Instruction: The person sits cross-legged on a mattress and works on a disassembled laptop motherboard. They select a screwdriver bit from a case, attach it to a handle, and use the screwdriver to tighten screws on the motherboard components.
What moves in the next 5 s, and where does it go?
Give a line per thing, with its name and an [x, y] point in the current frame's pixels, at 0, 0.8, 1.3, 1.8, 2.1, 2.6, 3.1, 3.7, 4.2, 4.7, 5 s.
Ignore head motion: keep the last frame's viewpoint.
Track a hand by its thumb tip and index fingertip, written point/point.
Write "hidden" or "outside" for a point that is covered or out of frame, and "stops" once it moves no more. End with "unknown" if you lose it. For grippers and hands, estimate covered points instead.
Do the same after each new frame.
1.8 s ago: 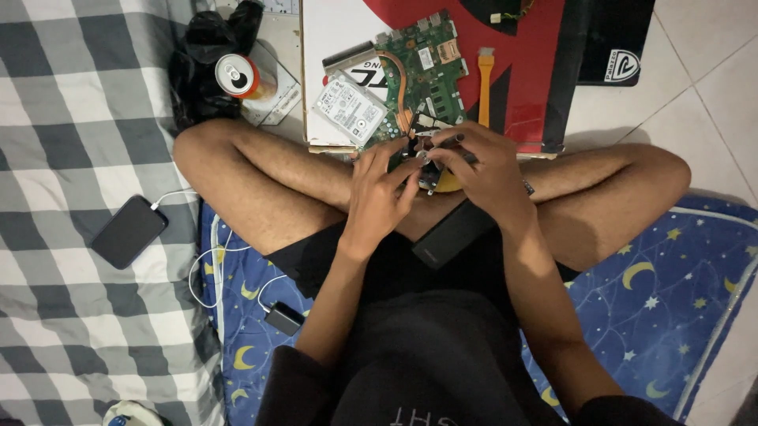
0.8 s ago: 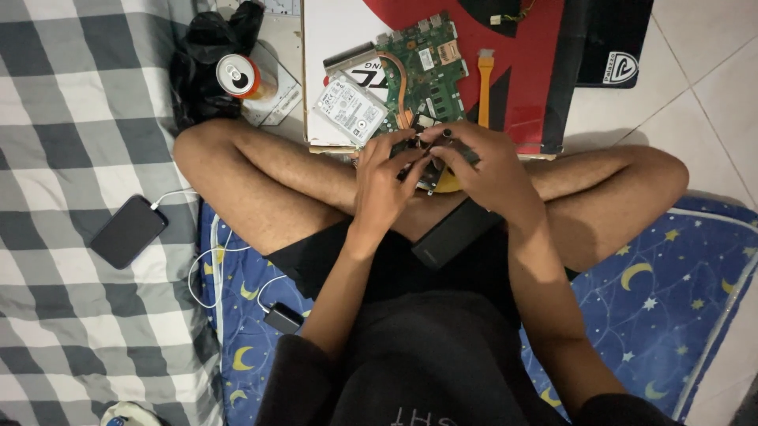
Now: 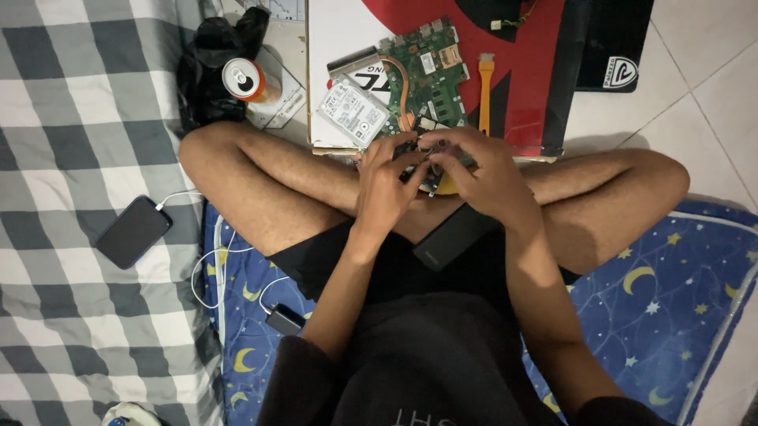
dark precision screwdriver: [441, 146] [437, 152] [441, 159] [448, 158] [454, 159] [434, 157] hidden hidden [431, 155] stops
left hand: [426, 162]/[424, 158] [426, 164]/[423, 158] [425, 166]/[422, 160] [427, 166]/[425, 160] [425, 166]/[425, 158] [426, 163]/[426, 157] [424, 172]/[422, 160] [422, 177]/[424, 164] [425, 183]/[424, 166] stops
right hand: [428, 154]/[421, 136] [428, 164]/[419, 128] [425, 166]/[418, 153] [425, 169]/[426, 150] [425, 166]/[425, 150] [443, 159]/[442, 149] [435, 165]/[444, 155] [432, 172]/[451, 161] [428, 167]/[470, 161] [433, 164]/[473, 163] [434, 166]/[464, 164]

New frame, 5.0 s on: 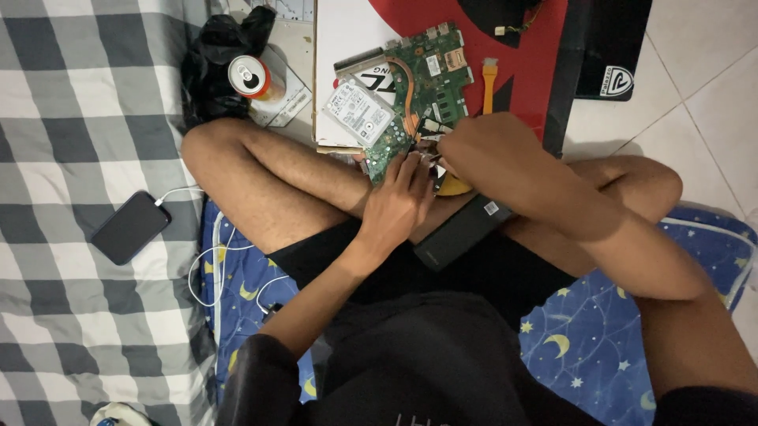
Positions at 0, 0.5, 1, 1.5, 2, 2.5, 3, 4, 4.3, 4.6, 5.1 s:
right hand: [438, 161]/[467, 161] [437, 166]/[453, 164] [433, 168]/[449, 162] [422, 167]/[442, 163] [421, 161]/[431, 157] [414, 158]/[425, 155] [419, 158]/[431, 158] [426, 159]/[439, 158] [422, 155]/[435, 156] [420, 160]/[438, 160] [426, 168]/[441, 158]

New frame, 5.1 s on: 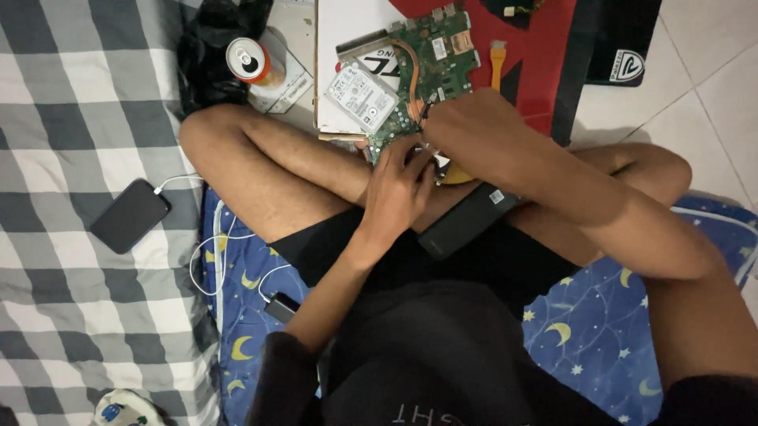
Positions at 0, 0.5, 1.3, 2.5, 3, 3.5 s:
dark precision screwdriver: hidden [439, 143] [463, 131] [457, 130] [456, 129] [462, 130]
left hand: [431, 163]/[429, 149] [436, 150]/[433, 144] [429, 157]/[429, 144] [431, 152]/[433, 143] [430, 153]/[432, 143] [456, 131]/[463, 101]
right hand: [429, 156]/[444, 146] [422, 160]/[409, 132] [453, 135]/[450, 129] [438, 141]/[442, 133] [436, 142]/[440, 135] [443, 133]/[441, 127]

